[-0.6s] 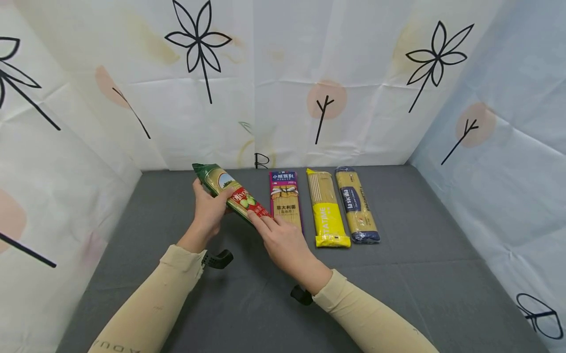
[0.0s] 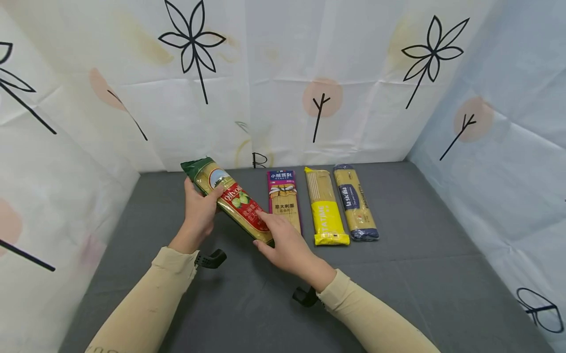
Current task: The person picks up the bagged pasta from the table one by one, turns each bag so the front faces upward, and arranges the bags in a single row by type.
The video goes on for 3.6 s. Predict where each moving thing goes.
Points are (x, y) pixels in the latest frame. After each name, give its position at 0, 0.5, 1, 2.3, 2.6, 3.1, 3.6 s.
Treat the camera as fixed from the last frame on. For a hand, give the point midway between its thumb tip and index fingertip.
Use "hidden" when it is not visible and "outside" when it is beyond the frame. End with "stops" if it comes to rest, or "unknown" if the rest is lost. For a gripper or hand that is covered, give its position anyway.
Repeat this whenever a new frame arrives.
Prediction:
green and red Olivoila spaghetti bag: (232, 202) (231, 200) (235, 208) (238, 219) stops
left hand: (207, 176) (204, 169) (208, 171) (227, 199) (225, 203) (227, 211) (226, 212)
right hand: (253, 229) (257, 225) (253, 227) (244, 229) stops

